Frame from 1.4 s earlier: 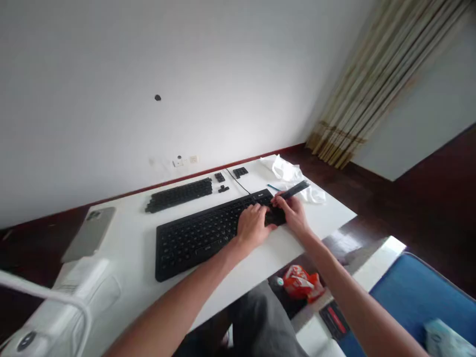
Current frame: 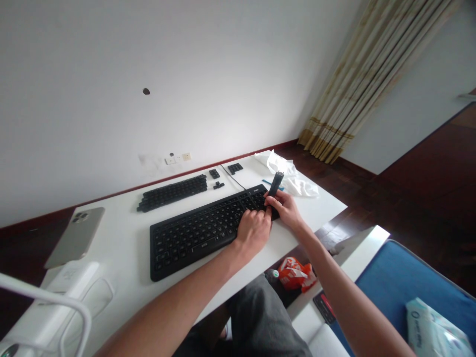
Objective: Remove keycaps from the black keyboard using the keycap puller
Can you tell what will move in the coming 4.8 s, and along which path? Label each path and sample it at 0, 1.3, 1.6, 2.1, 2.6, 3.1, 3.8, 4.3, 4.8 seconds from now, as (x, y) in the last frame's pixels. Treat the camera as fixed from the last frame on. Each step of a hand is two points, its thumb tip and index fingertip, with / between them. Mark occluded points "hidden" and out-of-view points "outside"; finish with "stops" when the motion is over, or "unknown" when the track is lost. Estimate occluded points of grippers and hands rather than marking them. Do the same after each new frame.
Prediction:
black keycap puller: (274, 187) (288, 181) (288, 182) (287, 181) (285, 181) (286, 179) (285, 179) (285, 180) (291, 180)
black keycap: hidden hidden (268, 204) (245, 182) (241, 176) (238, 172) (235, 171) (236, 171) hidden
left hand: (268, 220)/(270, 209) (267, 208)/(268, 207) (266, 206)/(268, 207) (243, 182)/(246, 182) (240, 175)/(240, 177) (237, 173)/(238, 172) (234, 175)/(232, 166) (234, 173)/(233, 164) (246, 178)/(246, 170)
right hand: (268, 197)/(265, 198) (279, 187)/(275, 188) (278, 187)/(274, 188) (277, 187)/(273, 189) (276, 187)/(273, 189) (277, 187)/(272, 189) (276, 187)/(272, 190) (277, 187)/(272, 190) (280, 186)/(277, 188)

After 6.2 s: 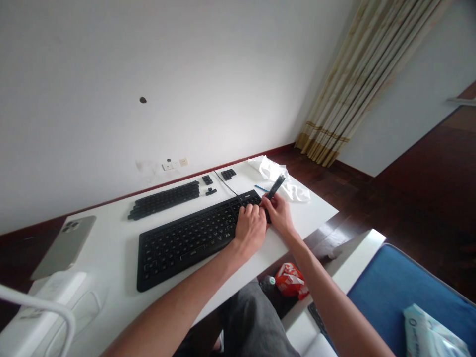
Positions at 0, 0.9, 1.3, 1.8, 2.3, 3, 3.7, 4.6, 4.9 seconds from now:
black keycap puller: (274, 189) (282, 193) (289, 192) (286, 190) (285, 190) stops
black keycap: hidden hidden hidden (263, 212) hidden hidden (233, 176) (229, 177) (229, 177)
left hand: (267, 222)/(264, 215) (263, 225)/(266, 213) (268, 222)/(267, 214) (264, 213)/(265, 212) (241, 186)/(244, 186) (236, 179)/(237, 180) (234, 177)/(234, 177) (227, 181)/(226, 173) (228, 180)/(227, 172)
right hand: (263, 197)/(263, 198) (269, 199)/(267, 203) (276, 193)/(273, 197) (274, 193)/(271, 195) stops

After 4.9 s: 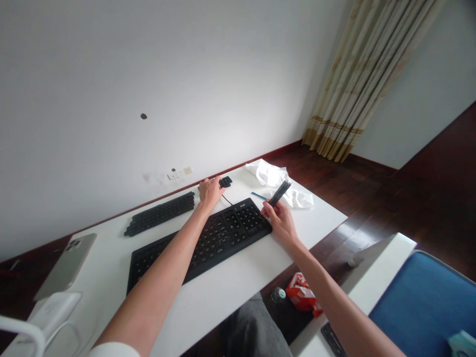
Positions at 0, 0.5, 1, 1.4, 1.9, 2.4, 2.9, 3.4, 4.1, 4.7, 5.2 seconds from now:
black keycap puller: (277, 195) (277, 195) (278, 195) (277, 195) (277, 195) (277, 195) (282, 199) (283, 202) (274, 208) (268, 205) (268, 205)
left hand: (224, 189)/(222, 181) (229, 186)/(225, 174) (228, 186)/(225, 175) (231, 185)/(228, 174) (233, 184)/(229, 173) (233, 185)/(230, 173) (258, 247)/(251, 229) (255, 244)/(252, 229) (254, 232)/(252, 229) stops
right hand: (265, 202)/(264, 205) (264, 203)/(263, 205) (265, 202)/(263, 205) (265, 202)/(263, 205) (264, 202)/(263, 205) (264, 202)/(263, 205) (265, 204)/(265, 203) (264, 206)/(265, 206) (256, 216)/(260, 215) (255, 217)/(258, 217) (256, 215)/(258, 220)

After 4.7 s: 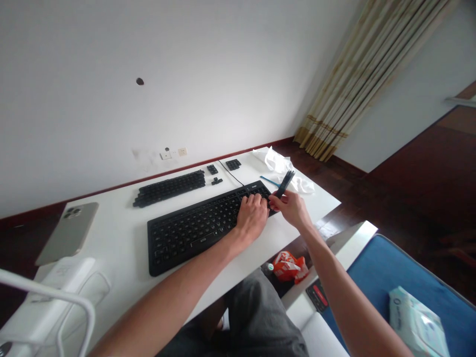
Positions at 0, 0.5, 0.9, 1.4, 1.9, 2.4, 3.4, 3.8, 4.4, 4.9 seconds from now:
black keycap puller: (283, 185) (283, 186) (277, 186) (289, 195) (279, 186) (289, 192) (274, 188) (273, 188) (293, 204) (287, 193)
right hand: (270, 196)/(271, 196) (271, 194)/(271, 199) (268, 198)/(268, 200) (274, 200)/(273, 202) (269, 198)/(271, 204) (273, 198)/(274, 201) (267, 199)/(268, 202) (266, 197)/(269, 203) (275, 206)/(273, 204) (271, 201)/(272, 202)

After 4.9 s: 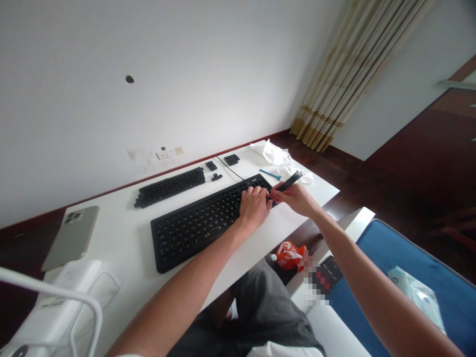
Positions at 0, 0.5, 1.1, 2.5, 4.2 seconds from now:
black keycap puller: (286, 184) (277, 177) (289, 189) (303, 186) (358, 239)
left hand: (271, 201)/(268, 197) (271, 200)/(266, 197) (271, 202)/(268, 198) (272, 202)/(269, 199) (295, 234)/(298, 220)
right hand: (272, 193)/(273, 194) (271, 191)/(270, 195) (273, 196)/(273, 195) (286, 186)/(283, 189) (341, 226)/(336, 228)

